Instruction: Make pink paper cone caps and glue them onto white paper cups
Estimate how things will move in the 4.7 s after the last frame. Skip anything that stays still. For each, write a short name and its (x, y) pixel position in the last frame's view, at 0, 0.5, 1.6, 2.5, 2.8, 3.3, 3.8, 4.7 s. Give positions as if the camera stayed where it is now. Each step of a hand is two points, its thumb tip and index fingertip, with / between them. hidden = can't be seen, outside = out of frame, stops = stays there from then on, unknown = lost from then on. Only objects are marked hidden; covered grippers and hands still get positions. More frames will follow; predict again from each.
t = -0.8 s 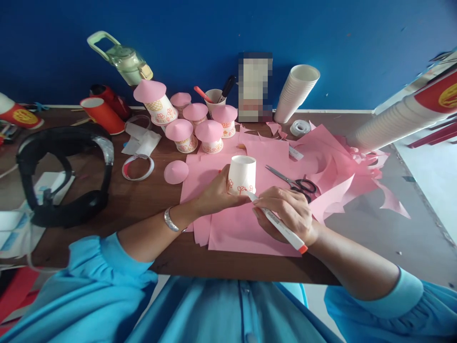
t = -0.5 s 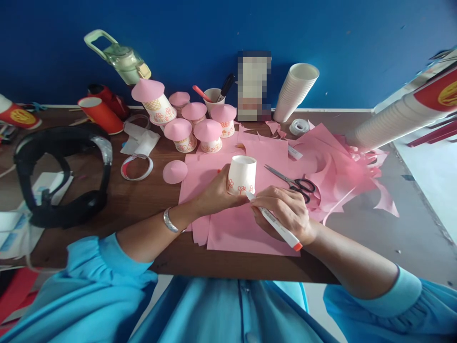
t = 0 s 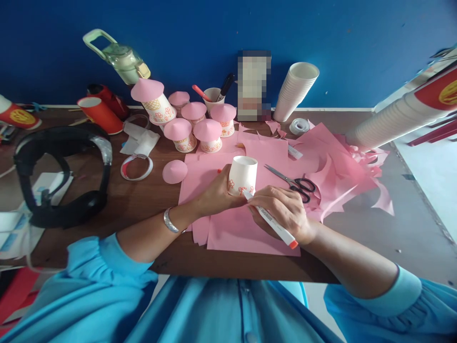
white paper cup with red flower drawings: (243, 176) (243, 177) (239, 182) (231, 169) (229, 169) (233, 167) (237, 175) (244, 186)
white marker with red end: (273, 223) (272, 222) (267, 190) (277, 171) (275, 172) (287, 205) (267, 202) (283, 167)
left hand: (256, 198)/(242, 182) (259, 200)/(241, 188) (245, 202)/(250, 181) (235, 189)/(236, 160) (231, 187)/(236, 164) (230, 181)/(240, 163) (239, 194)/(251, 177) (245, 207)/(248, 176)
right hand: (252, 205)/(249, 205) (252, 203)/(250, 206) (253, 195)/(251, 177) (265, 178)/(265, 157) (259, 179)/(262, 159) (270, 201)/(258, 182) (260, 193)/(246, 190) (269, 172)/(272, 152)

